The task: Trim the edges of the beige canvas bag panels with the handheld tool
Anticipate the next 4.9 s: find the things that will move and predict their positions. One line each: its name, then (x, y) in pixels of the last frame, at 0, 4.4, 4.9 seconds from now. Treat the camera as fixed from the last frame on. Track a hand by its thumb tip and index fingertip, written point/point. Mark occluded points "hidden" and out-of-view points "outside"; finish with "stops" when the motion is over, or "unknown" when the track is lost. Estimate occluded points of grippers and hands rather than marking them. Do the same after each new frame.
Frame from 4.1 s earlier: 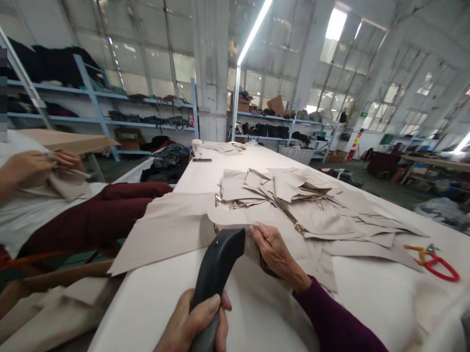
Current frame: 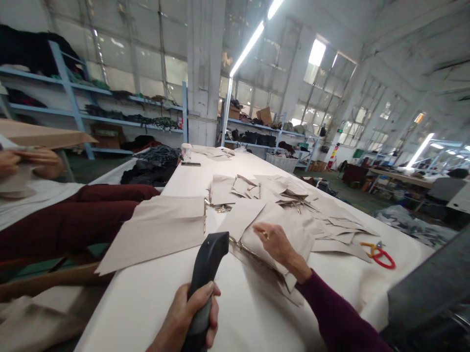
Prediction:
beige canvas bag panel: (257, 227) (262, 347) (266, 335)
right hand: (255, 237)/(246, 237) (306, 336)/(289, 311) outside

